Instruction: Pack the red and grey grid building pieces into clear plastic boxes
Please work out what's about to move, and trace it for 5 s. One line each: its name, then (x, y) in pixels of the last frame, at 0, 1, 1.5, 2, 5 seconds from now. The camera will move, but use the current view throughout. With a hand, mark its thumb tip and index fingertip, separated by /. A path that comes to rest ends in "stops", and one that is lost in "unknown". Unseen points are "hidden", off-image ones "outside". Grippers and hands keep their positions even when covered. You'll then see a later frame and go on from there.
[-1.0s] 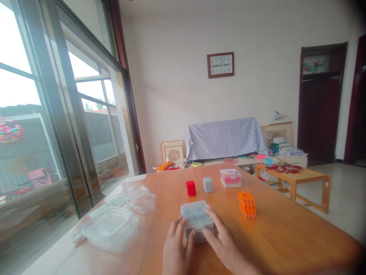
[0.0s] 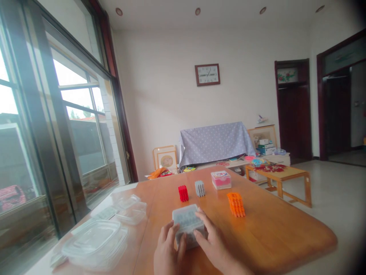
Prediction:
clear lidded box of grey pieces: (188, 225) (189, 225) (187, 224) (192, 220) (218, 167)
left hand: (182, 237)/(180, 227) (185, 239)/(175, 221) unknown
right hand: (199, 232)/(197, 214) (200, 235)/(194, 218) (203, 231)/(194, 216) (211, 216)/(202, 213) (224, 159)/(226, 164)

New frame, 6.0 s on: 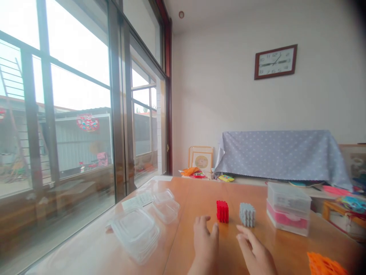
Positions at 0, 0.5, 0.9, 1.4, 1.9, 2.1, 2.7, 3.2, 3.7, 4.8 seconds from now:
open clear plastic container: (166, 209) (166, 209) (166, 214) (188, 228) (222, 247) (217, 243) (244, 261) stops
stack of red grid pieces: (222, 212) (222, 212) (222, 212) (222, 212) (222, 212) (222, 212) (222, 212) (223, 209) (223, 209) (204, 241)
left hand: (215, 227)/(211, 221) (191, 214)/(184, 208) (186, 220)/(179, 212) (216, 237)/(213, 232) (219, 230)/(219, 222) (208, 222)/(202, 217) (219, 218)/(213, 215) (225, 224)/(215, 199) (226, 222)/(216, 199) (205, 266)/(199, 224)
right hand: (239, 238)/(238, 230) (234, 242)/(229, 237) (232, 242)/(228, 240) (236, 239)/(231, 236) (251, 229)/(244, 226) (251, 228)/(244, 226) (269, 224)/(263, 222) (267, 221)/(261, 222) (265, 220)/(258, 222) (261, 228)/(256, 227)

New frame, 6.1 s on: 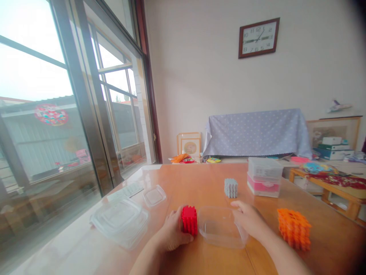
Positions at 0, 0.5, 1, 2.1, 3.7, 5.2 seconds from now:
stack of red grid pieces: (189, 221) (198, 221) (232, 243) stops
red grid piece: hidden hidden hidden (225, 212) (236, 232) hidden
left hand: (189, 242)/(188, 210) (193, 241)/(185, 204) (187, 219)/(185, 201) (225, 223)/(223, 208) (216, 215)/(217, 209) (238, 238)/(233, 221)
right hand: (235, 212)/(231, 206) (239, 199)/(237, 208) (242, 201)/(240, 210) (242, 203)/(239, 211) stops

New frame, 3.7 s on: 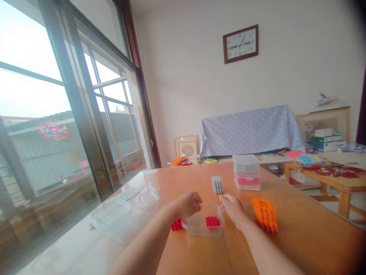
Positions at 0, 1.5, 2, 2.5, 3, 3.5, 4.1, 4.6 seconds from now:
left hand: (196, 208)/(199, 203) (214, 226)/(213, 212) unknown

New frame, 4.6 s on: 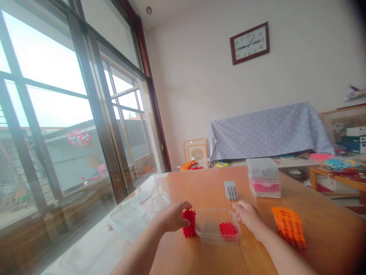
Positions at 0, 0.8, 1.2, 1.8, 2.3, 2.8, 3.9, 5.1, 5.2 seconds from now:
red grid piece: (189, 214) (225, 222) (228, 226) (228, 226) (228, 226) (228, 226) hidden hidden hidden
red grid piece: hidden hidden hidden hidden (188, 216) (194, 210) (230, 225) stops
left hand: (185, 224)/(191, 209) (227, 234)/(225, 218) (217, 225)/(222, 223) (200, 208)/(203, 205) (187, 224)/(191, 208) (195, 220)/(197, 207) (226, 229)/(232, 234) (190, 219)/(194, 208) (198, 217)/(200, 208)

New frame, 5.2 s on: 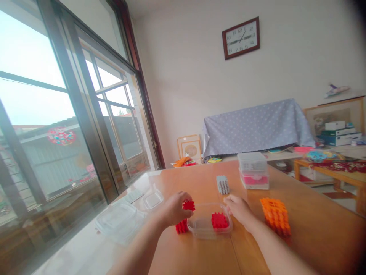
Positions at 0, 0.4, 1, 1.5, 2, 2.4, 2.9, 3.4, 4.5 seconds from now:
red grid piece: (188, 205) (219, 215) (220, 219) stops
red grid piece: hidden hidden hidden (183, 214) (183, 208) (201, 216) (203, 226) (200, 224) (200, 224)
left hand: (190, 214)/(192, 204) (221, 225)/(219, 212) (207, 217)/(212, 216) (182, 220)/(187, 207) (184, 217)/(187, 204) (203, 227)/(205, 215) (201, 222)/(208, 222) (194, 218)/(201, 219) (193, 216)/(195, 207)

